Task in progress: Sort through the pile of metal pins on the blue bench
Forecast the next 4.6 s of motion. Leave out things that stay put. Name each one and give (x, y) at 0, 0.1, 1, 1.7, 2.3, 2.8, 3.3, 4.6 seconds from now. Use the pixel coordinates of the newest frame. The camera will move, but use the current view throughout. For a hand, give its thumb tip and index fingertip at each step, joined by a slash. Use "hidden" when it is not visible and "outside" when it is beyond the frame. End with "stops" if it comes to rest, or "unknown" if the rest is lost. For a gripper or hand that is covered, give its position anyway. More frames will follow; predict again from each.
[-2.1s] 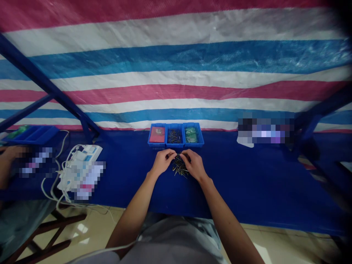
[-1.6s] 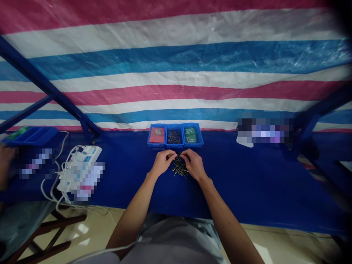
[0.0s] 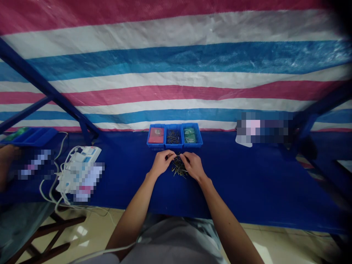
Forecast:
right hand: (181, 155)/(184, 163) (181, 154)/(186, 164) (182, 154)/(182, 158) (181, 155)/(181, 156) (182, 154)/(183, 160) (182, 155)/(181, 155) stops

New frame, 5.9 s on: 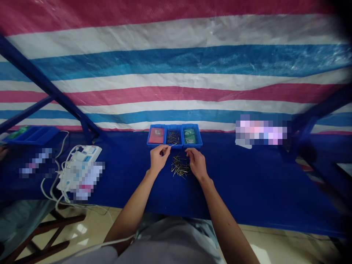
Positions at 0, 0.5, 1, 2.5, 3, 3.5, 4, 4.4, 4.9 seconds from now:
thin metal pin: (173, 146) (176, 150) (181, 157) stops
left hand: (171, 148)/(170, 149) (173, 150)/(173, 151) (176, 155)/(177, 155) (177, 157)/(178, 160) stops
right hand: (190, 152)/(185, 153) (187, 158)/(186, 159) (188, 156)/(187, 158) (180, 157)/(177, 158) (181, 156)/(178, 159) (181, 156)/(178, 157) (180, 156)/(178, 156) (181, 155)/(179, 158) (181, 155)/(180, 160)

